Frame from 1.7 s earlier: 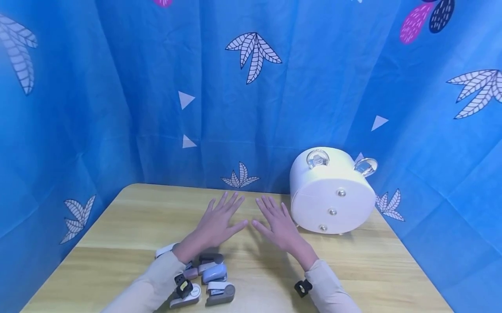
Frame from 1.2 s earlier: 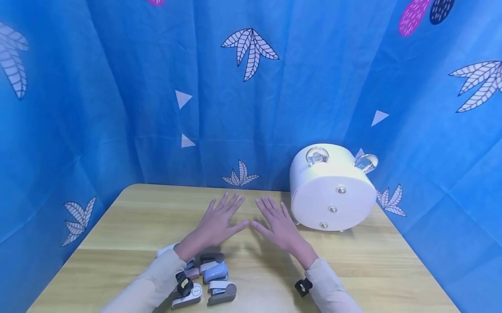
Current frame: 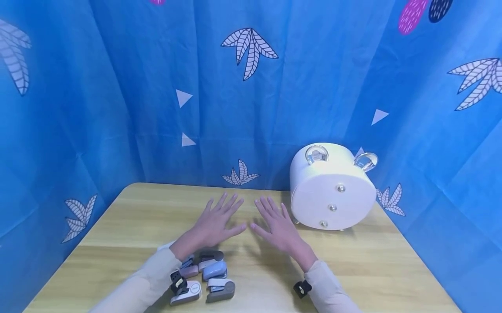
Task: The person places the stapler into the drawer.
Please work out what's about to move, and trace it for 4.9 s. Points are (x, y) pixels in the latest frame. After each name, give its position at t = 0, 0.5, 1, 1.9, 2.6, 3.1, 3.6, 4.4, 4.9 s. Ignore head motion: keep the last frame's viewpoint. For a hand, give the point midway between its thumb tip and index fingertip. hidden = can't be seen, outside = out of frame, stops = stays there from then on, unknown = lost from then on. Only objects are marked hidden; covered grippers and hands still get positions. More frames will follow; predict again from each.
white round drawer organizer with gold ears: (332, 183) (332, 183) (332, 183) (331, 184) (295, 182) (262, 180) (249, 179) stops
white arched drawer with gold knob: (340, 186) (340, 186) (340, 186) (338, 186) (299, 185) (265, 184) (250, 183) stops
white rectangular drawer with gold knob: (333, 207) (333, 207) (333, 207) (331, 207) (295, 204) (261, 204) (247, 203) stops
right hand: (251, 213) (253, 207) (331, 165) (366, 181) (329, 181) (295, 179) (280, 175) (278, 173) (271, 162)

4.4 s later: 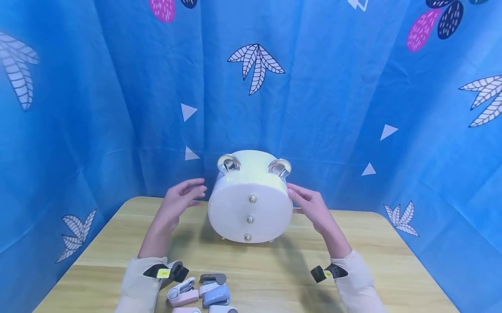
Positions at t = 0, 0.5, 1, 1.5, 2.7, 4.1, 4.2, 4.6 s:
white arched drawer with gold knob: (253, 197) (253, 197) (254, 196) (259, 196) (258, 205) (258, 214) stops
left hand: (201, 185) (233, 196) (252, 199) (258, 198) (259, 217) (258, 242) (259, 250) (249, 294)
right hand: (284, 188) (278, 176) (280, 177) stops

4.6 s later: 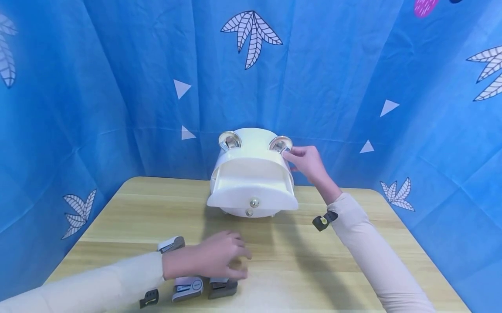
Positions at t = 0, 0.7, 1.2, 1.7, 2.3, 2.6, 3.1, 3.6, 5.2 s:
gray and white mini stapler: (223, 288) (227, 288) (231, 290) (228, 279) (211, 201) (218, 168) (241, 161) (248, 171) (239, 181)
left hand: (245, 268) (230, 293) (233, 295) (230, 285) (215, 205) (221, 174) (244, 165) (250, 175) (246, 174)

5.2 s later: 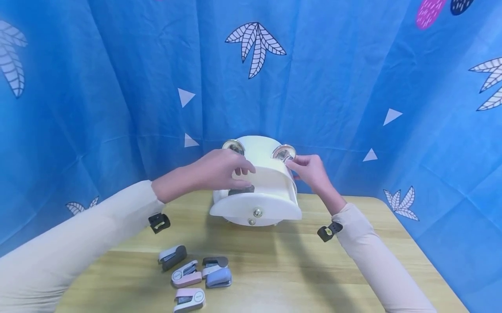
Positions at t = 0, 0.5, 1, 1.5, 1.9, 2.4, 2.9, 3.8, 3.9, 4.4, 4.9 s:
blue mini stapler: (219, 277) (219, 277) (219, 277) (219, 277) (222, 277) (223, 281) (221, 277) (199, 211) (197, 199) (219, 173) (251, 172)
left hand: (249, 181) (258, 210) (247, 257) (233, 266) (227, 277) (227, 285) (224, 282) (205, 213) (203, 202) (224, 175) (255, 172)

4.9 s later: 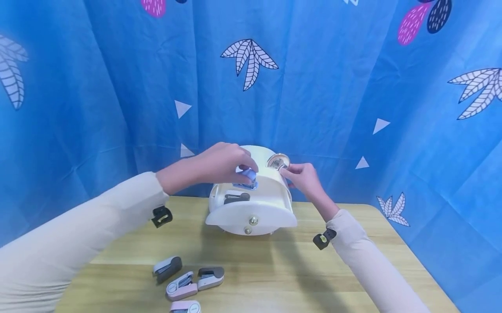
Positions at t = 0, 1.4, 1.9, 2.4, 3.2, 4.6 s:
blue mini stapler: (246, 179) (265, 196) stops
left hand: (250, 179) (270, 191) (269, 189) (274, 174) (269, 257) (260, 226)

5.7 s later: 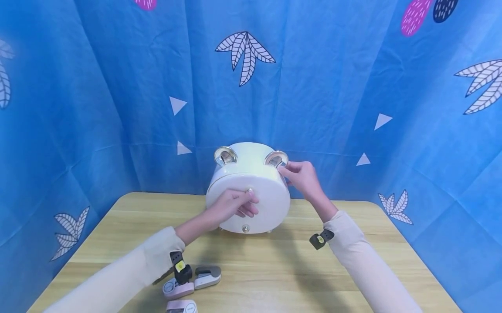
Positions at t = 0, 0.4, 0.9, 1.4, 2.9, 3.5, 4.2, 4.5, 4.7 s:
white rectangular drawer with gold knob: (254, 212) (254, 212) (254, 212) (248, 211) (247, 217) (246, 229) (246, 233) stops
left hand: (253, 199) (253, 198) (247, 211) (244, 216) (246, 227) (246, 246) (244, 255) (230, 231) (213, 207)

